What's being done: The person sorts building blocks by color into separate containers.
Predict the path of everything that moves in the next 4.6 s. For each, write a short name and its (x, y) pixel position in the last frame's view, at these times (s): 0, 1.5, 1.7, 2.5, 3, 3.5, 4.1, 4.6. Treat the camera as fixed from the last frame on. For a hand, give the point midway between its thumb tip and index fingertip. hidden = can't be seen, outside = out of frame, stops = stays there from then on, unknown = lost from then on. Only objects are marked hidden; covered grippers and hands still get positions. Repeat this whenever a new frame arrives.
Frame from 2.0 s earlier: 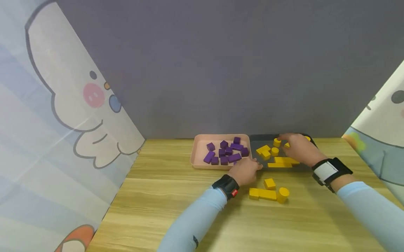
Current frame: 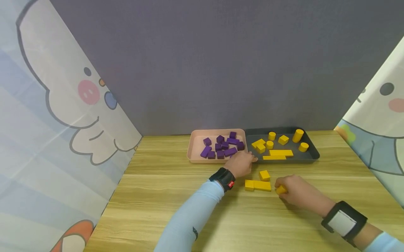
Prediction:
tall yellow cylinder block: (281, 189) (291, 130) (288, 129) stops
right hand: (281, 198) (294, 133) (291, 131) (290, 131) (291, 131) (289, 134) (278, 160) (269, 183)

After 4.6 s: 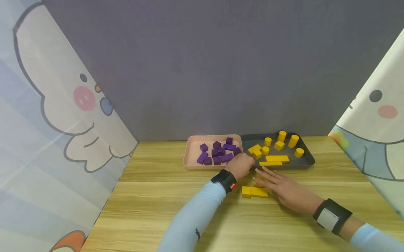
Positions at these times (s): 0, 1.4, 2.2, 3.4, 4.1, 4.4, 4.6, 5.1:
yellow cube block: (259, 182) hidden hidden (286, 148) (286, 148) (286, 148) (287, 148) (290, 147)
right hand: (265, 188) (271, 195) (289, 154) (288, 151) (288, 151) (289, 151) (288, 151) (274, 163)

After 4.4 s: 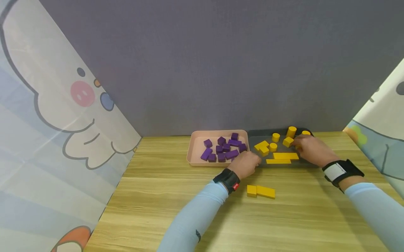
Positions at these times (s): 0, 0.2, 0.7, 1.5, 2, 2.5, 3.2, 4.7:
flat yellow rectangular block: (266, 192) (266, 192) (266, 192) (266, 192) (264, 192) (263, 192) (268, 191) (302, 151)
right hand: (299, 149) (298, 149) (283, 163) (262, 195) (261, 198) (264, 198) (270, 196) (305, 155)

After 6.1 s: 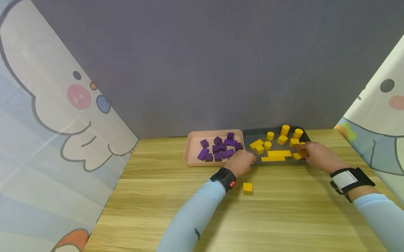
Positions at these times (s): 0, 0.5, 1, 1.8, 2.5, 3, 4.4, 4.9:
yellow cube block: (247, 188) (247, 188) (247, 188) (246, 186) (249, 189) hidden (276, 152) (279, 144)
right hand: (305, 156) (301, 153) (267, 177) (245, 200) (251, 204) (258, 209) (277, 158) (279, 147)

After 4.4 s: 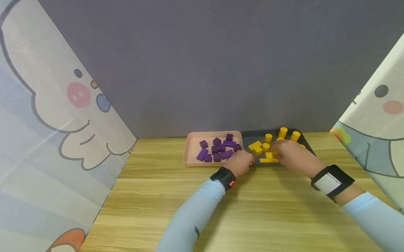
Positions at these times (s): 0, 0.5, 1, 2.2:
right hand: (275, 158) (278, 148) (276, 149) (279, 145)

